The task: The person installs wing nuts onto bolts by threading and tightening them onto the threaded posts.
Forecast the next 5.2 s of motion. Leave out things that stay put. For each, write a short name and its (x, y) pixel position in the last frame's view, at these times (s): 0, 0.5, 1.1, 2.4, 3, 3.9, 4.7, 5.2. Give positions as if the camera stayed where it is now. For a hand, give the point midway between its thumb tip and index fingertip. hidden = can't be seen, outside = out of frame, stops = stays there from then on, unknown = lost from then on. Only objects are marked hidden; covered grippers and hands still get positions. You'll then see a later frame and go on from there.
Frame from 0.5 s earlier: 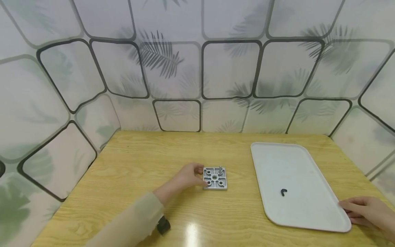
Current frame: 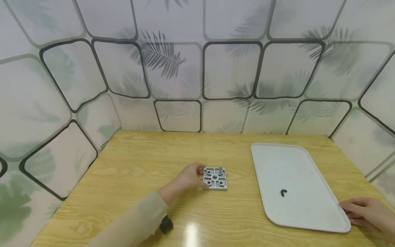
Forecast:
small black wing nut: (283, 192) (283, 192) (283, 192) (283, 192) (282, 191) (280, 186) (270, 179) (260, 176)

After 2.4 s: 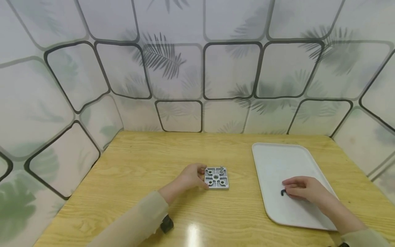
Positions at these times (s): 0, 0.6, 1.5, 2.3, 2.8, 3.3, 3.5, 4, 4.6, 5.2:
small black wing nut: (283, 191) (282, 190) (281, 185) (270, 178) (260, 175) (251, 172) (249, 172) (244, 171) (236, 168) (227, 166)
right hand: (284, 186) (283, 189) (281, 185) (270, 179) (260, 176) (251, 173) (249, 173) (245, 173) (236, 169) (227, 167)

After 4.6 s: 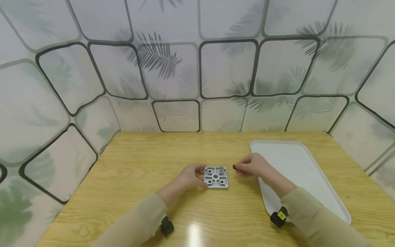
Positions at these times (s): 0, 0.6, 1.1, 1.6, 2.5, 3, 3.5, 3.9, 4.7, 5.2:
small black wing nut: (235, 167) (226, 165) (222, 165) stops
right hand: (235, 168) (226, 166) (223, 165) stops

